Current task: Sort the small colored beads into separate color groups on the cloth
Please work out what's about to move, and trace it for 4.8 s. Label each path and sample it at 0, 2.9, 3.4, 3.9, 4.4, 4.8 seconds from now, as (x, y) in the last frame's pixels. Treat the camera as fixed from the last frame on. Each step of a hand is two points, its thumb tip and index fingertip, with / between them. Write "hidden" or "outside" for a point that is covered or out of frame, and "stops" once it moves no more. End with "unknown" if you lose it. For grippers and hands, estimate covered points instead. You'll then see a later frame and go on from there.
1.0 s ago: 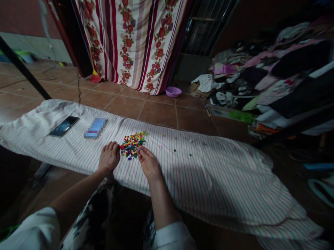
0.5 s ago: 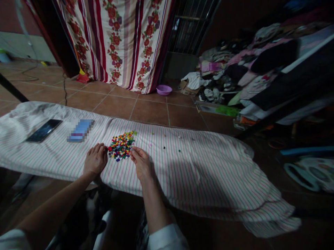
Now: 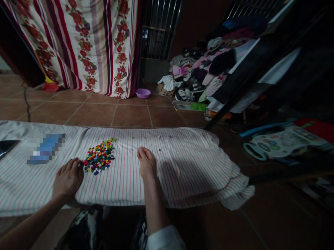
right hand: (140, 150)/(140, 150) (127, 156)/(125, 155) (104, 159)/(98, 159) (102, 164)/(95, 163) (89, 164)/(90, 163) (90, 165)/(91, 165)

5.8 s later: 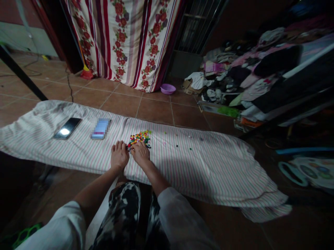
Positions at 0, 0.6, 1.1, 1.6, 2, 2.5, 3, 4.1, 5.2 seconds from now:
small black bead: hidden (154, 149) (179, 147) stops
right hand: (132, 149)/(131, 149) (155, 151)/(152, 148) (179, 149)/(177, 146) (180, 150)/(177, 145) (170, 149)/(167, 145) (141, 147)/(135, 145) (132, 145)/(130, 145) (140, 149)/(138, 148) (144, 147)/(144, 146)

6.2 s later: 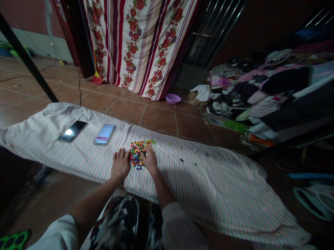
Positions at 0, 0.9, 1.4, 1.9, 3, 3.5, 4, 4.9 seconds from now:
small black bead: hidden hidden (148, 160) (147, 160) hidden (176, 159) (181, 162) (181, 161)

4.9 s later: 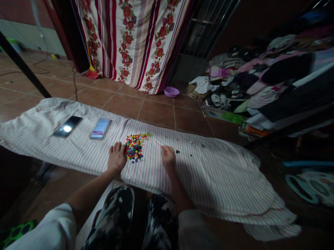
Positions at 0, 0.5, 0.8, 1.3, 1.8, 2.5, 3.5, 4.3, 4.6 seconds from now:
small dark brown bead: hidden hidden hidden hidden hidden hidden hidden (130, 137) (136, 142)
right hand: (163, 151)/(160, 147) (144, 146)/(141, 145) (144, 147)/(140, 145) (140, 148)/(133, 142) (142, 151)/(133, 147) (134, 143)/(129, 142) (131, 138)/(130, 139) (131, 139)/(130, 139) (137, 145)/(135, 143)

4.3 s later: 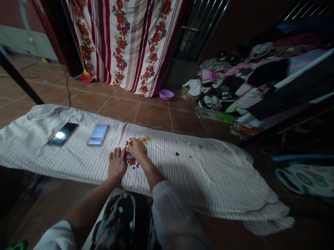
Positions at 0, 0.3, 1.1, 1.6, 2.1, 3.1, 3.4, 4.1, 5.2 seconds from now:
small dark brown bead: (129, 142) (135, 146) (196, 157) (201, 158) stops
right hand: (131, 144)/(130, 144) (137, 150)/(135, 148) (198, 159)/(195, 156) (204, 161)/(199, 158) (205, 162)/(200, 159) (206, 169)/(203, 164) unknown

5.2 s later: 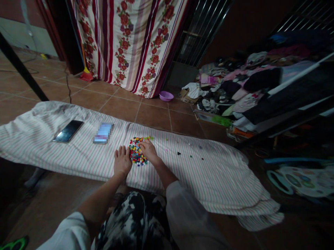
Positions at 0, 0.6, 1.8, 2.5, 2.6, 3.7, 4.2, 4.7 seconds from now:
small pink bead: hidden hidden hidden (160, 156) (166, 161) (167, 164) (167, 163) hidden
right hand: (141, 145)/(138, 145) (138, 142)/(134, 141) (136, 144)/(133, 145) (161, 158)/(159, 156) (168, 163)/(165, 162) (168, 165)/(165, 165) (170, 166)/(166, 164) (167, 163)/(163, 160)

